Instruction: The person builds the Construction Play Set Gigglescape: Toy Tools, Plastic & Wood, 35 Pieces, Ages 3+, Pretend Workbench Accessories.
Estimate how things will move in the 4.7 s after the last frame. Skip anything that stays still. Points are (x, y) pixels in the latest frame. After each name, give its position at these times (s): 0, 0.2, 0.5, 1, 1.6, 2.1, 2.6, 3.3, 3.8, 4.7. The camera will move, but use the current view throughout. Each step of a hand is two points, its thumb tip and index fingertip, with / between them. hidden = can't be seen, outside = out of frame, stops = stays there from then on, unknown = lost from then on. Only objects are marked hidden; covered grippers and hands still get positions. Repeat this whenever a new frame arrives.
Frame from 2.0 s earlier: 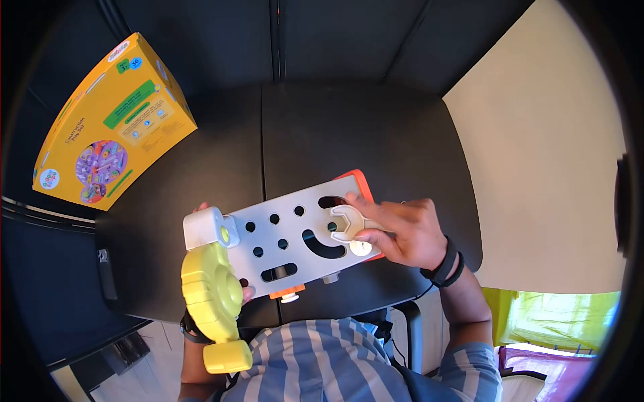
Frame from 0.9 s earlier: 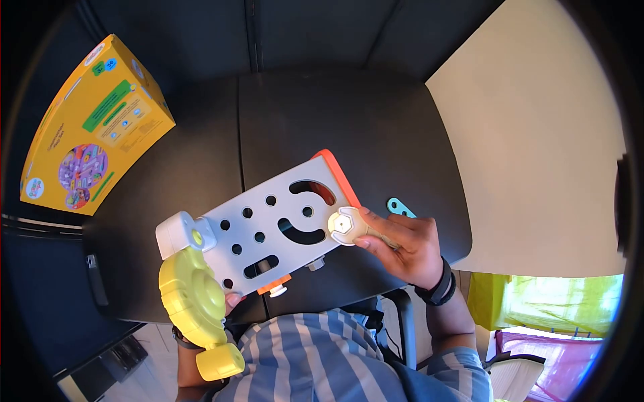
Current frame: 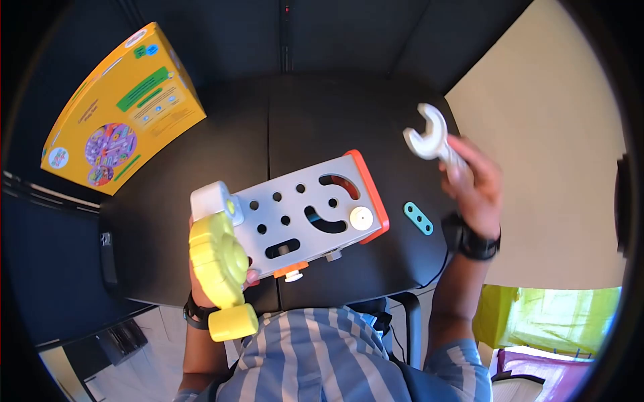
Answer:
white toy wrench: (441, 147) (393, 269) (303, 344) (182, 228) (199, 202) (205, 196) (215, 201) (312, 330) (437, 203) (428, 198)
left hand: (261, 270)/(220, 214) (258, 288)/(187, 221) (284, 354)/(270, 337) (188, 246)/(178, 232) (203, 221)/(195, 206) (201, 212)/(202, 203) (210, 195)/(215, 206) (297, 348)/(298, 331) (193, 277)/(195, 277) (215, 250)/(206, 218)
right hand: (443, 172)/(439, 140) (418, 287)/(411, 277) (297, 356)/(289, 354) (352, 280)/(366, 256) (364, 220)/(366, 201) (366, 219)/(366, 205) (370, 220)/(369, 205) (328, 352)/(318, 338) (443, 219)/(448, 206) (368, 231)/(360, 211)

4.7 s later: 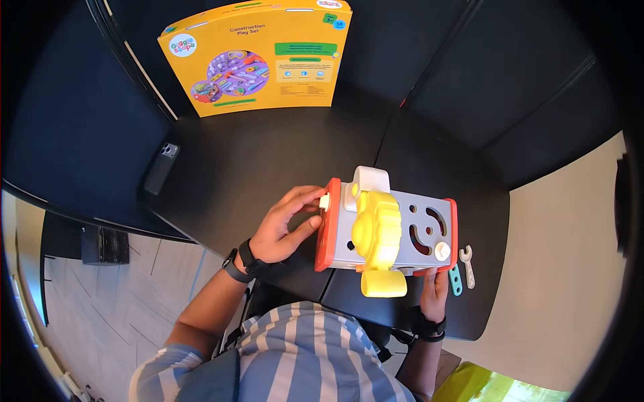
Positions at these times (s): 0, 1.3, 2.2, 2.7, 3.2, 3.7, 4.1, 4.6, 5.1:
toy workbench with yellow saw: (387, 228) (389, 218) (388, 190) (387, 192) (387, 187) (387, 187) (385, 191) (361, 187) (379, 239)
left hand: (319, 222)/(325, 191) (333, 219)/(319, 178) (323, 165)/(339, 161) (331, 167)/(348, 163) (329, 166)/(346, 160) (323, 162)/(343, 162) (321, 167)/(337, 162) (299, 163)/(312, 156) (334, 272)/(325, 185)
right hand: (433, 267)/(431, 250) (463, 209)/(455, 207) (348, 228)/(349, 209) (335, 223)/(338, 194) (336, 225)/(340, 194) (341, 220)/(347, 201) (376, 238)/(385, 223) (403, 304)/(429, 290) (412, 310)/(462, 293)

